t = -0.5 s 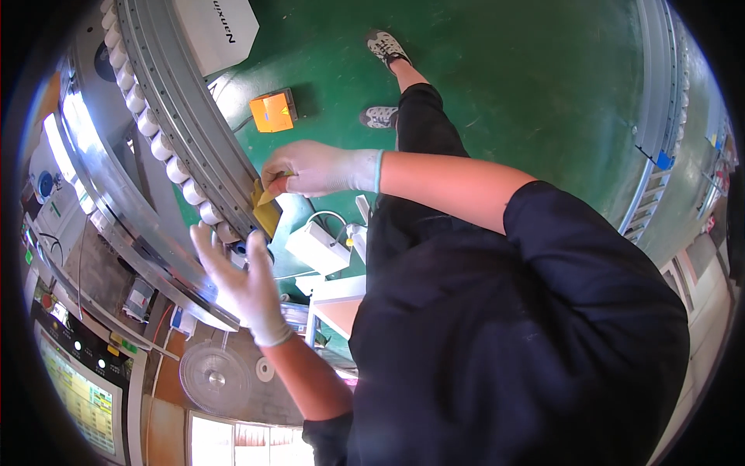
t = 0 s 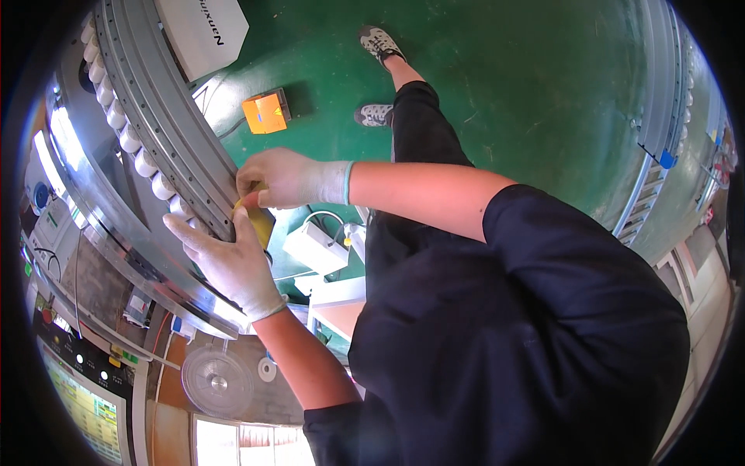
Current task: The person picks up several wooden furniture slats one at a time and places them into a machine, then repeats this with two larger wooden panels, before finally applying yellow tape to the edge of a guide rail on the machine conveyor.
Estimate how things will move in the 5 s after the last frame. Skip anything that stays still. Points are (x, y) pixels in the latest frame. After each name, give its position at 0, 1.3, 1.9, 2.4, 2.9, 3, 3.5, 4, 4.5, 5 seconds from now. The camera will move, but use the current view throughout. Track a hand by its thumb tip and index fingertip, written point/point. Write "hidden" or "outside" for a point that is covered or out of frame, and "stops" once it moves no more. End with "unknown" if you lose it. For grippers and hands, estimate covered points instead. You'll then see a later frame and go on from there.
yellow tape strip: (258, 220) (255, 215) (256, 215) (261, 215) (262, 203) hidden hidden hidden (263, 224) (263, 224)
metal guide rail with white rollers: (149, 99) (149, 99) (149, 99) (149, 99) (149, 99) (149, 99) (149, 99) (103, 91) (100, 89) (116, 69)
left hand: (236, 211)/(165, 216) (232, 209)/(163, 212) (230, 209)/(164, 210) (205, 230)/(170, 219) (195, 284)/(180, 240) (196, 280)/(183, 236) (211, 262)/(224, 226) (250, 194)/(259, 171) (260, 185)/(273, 169) (274, 162)/(292, 147)
right hand: (248, 207)/(251, 195) (250, 186)/(241, 179) (258, 185)/(258, 188) (243, 146)/(214, 166) (251, 130)/(223, 161) (252, 132)/(221, 159) (128, 3)/(145, 8) (139, 154)/(147, 129) (134, 154)/(142, 131) (137, 148)/(143, 126)

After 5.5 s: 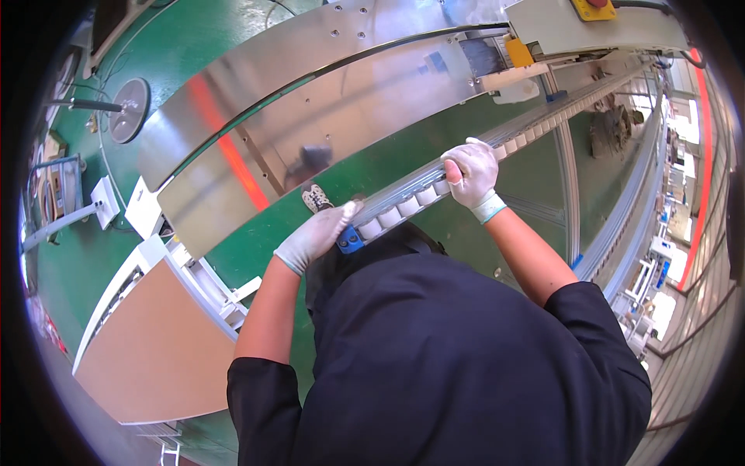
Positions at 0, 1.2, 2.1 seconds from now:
metal guide rail with white rollers: (489, 154) (447, 272) hidden
left hand: (349, 204)/(361, 209) (361, 371)/(364, 364) (306, 417)/(313, 415)
right hand: (446, 160)/(448, 161) (294, 338)/(274, 328) (266, 296)/(280, 282)

